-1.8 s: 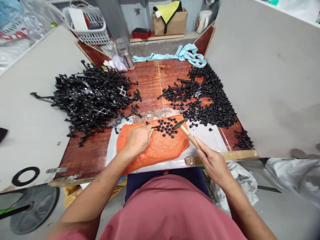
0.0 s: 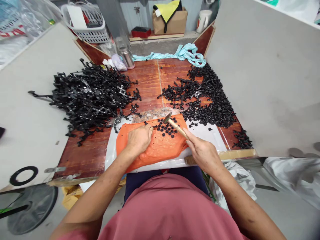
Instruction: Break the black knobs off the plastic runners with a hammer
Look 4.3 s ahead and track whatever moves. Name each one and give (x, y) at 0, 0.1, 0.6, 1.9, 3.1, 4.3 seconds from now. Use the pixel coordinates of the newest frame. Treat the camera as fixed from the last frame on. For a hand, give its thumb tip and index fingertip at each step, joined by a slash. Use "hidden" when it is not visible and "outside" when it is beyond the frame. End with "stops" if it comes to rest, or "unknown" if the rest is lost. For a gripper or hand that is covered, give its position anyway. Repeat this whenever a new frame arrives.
wooden-handled hammer: (177, 127) (179, 128) (179, 129) (169, 131) (178, 125) (175, 141)
black plastic runner with metal lattice: (151, 127) (152, 127) (152, 126) (152, 128) (152, 128) (152, 135)
left hand: (151, 128)/(149, 131) (152, 128)/(150, 131) (153, 129)/(151, 130) (154, 130)/(151, 132) (152, 130)/(151, 131) (152, 137)/(150, 139)
right hand: (189, 142)/(184, 129) (190, 142)/(185, 130) (191, 143)/(185, 130) (184, 144)/(177, 130) (189, 141)/(185, 126) (188, 156)/(182, 143)

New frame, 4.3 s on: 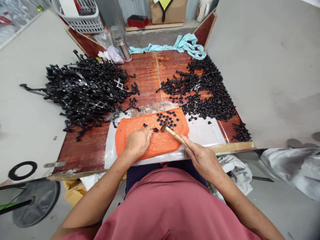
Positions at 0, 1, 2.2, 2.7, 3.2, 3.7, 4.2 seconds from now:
wooden-handled hammer: (174, 135) (168, 123) (166, 125) (148, 126) (146, 130) (148, 129) (174, 134)
black plastic runner with metal lattice: (151, 129) (158, 140) (156, 140) (152, 137) stops
left hand: (151, 131)/(150, 134) (158, 141)/(152, 151) (154, 142)/(150, 151) (150, 140)/(149, 144) (151, 139)/(149, 142) (153, 140)/(150, 143) (154, 141)/(151, 143)
right hand: (188, 149)/(182, 136) (163, 144)/(164, 141) (162, 144)/(163, 141) (157, 138)/(160, 142) (156, 139)/(160, 139) (157, 139)/(160, 140) (185, 147)/(181, 142)

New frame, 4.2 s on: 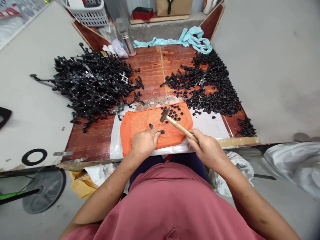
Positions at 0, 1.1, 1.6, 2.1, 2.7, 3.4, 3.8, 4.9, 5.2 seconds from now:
wooden-handled hammer: (178, 127) (177, 136) (178, 137) (195, 133) (196, 132) (197, 132) stops
black plastic runner with metal lattice: (157, 131) (150, 139) (149, 135) (161, 107) (173, 81) (162, 110) (153, 131) (155, 119) (156, 119)
left hand: (159, 133)/(155, 136) (140, 130)/(149, 125) (147, 143)/(151, 145) (68, 51)/(61, 36) (170, 84)/(173, 80) (166, 107)/(168, 107) (156, 122)/(153, 127) (159, 112)/(157, 119) (159, 111)/(158, 119)
right hand: (189, 139)/(186, 135) (190, 148)/(184, 136) (192, 149)/(185, 136) (204, 145)/(198, 133) (204, 143)/(196, 132) (205, 142)/(198, 134) stops

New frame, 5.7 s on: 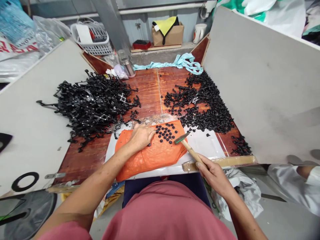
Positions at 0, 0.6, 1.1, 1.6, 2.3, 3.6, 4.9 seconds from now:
wooden-handled hammer: (192, 152) (172, 131) (176, 132) (174, 135) (173, 134) (166, 127) (187, 142)
black plastic runner with metal lattice: (150, 137) (150, 138) (150, 138) (150, 138) (151, 139) (153, 150) (156, 142)
left hand: (155, 131)/(152, 136) (153, 131)/(152, 137) (152, 130)/(152, 135) (153, 131)/(151, 137) (153, 131)/(151, 138) (159, 140)/(155, 142) (155, 137)/(153, 145)
right hand: (198, 162)/(193, 152) (184, 144)/(178, 132) (186, 145)/(181, 133) (185, 147)/(181, 136) (185, 147)/(179, 135) (167, 142)/(166, 132) (191, 157)/(188, 147)

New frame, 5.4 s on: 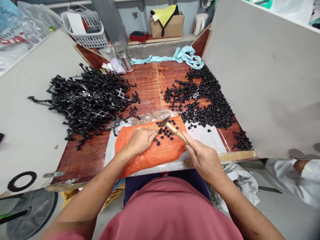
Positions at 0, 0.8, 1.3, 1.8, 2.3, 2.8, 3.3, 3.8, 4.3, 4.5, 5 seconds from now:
wooden-handled hammer: (176, 132) (170, 133) (170, 135) (172, 130) (179, 132) (175, 143) (156, 134) (153, 138) (149, 142) (181, 137) (218, 138)
black plastic runner with metal lattice: (156, 139) (156, 139) (155, 139) (155, 139) (153, 139) (149, 150) (152, 157) (153, 157) (151, 161) (151, 160) (154, 146)
left hand: (157, 133)/(153, 141) (156, 133)/(153, 142) (156, 133)/(151, 142) (156, 134)/(150, 142) (153, 133)/(149, 141) (148, 146)/(147, 154) (152, 151)/(152, 160) (151, 153)/(151, 162) (150, 156)/(149, 163) (151, 157)/(149, 162) (153, 142)/(151, 150)
right hand: (189, 147)/(183, 133) (184, 147)/(177, 134) (187, 146)/(180, 133) (185, 146)/(178, 131) (191, 145)/(186, 131) (188, 158)/(182, 145) (156, 152)/(158, 150) (159, 152)/(163, 154) (162, 153)/(167, 159) (190, 149)/(194, 157) (219, 151)/(216, 143)

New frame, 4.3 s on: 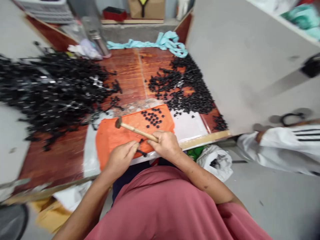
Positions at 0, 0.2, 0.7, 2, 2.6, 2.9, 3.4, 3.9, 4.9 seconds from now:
wooden-handled hammer: (136, 131) (169, 123) (202, 122) (169, 141) (169, 137) (163, 124) (159, 128) (168, 121) (149, 119)
black plastic runner with metal lattice: (140, 149) (140, 149) (142, 134) (147, 133) (146, 133) (145, 132) (145, 134) (145, 132) hidden
left hand: (139, 145)/(139, 152) (140, 145)/(138, 152) (140, 131)/(139, 139) (145, 128)/(141, 136) (145, 128)/(140, 137) (144, 127)/(142, 136) (145, 127)/(143, 136) (143, 127)/(139, 135) unknown
right hand: (150, 141)/(156, 145) (178, 134)/(182, 140) (203, 133)/(201, 127) (179, 151)/(173, 140) (181, 147)/(175, 136) (178, 136)/(172, 123) (176, 139)/(169, 127) (180, 134)/(174, 123) (156, 132)/(155, 126)

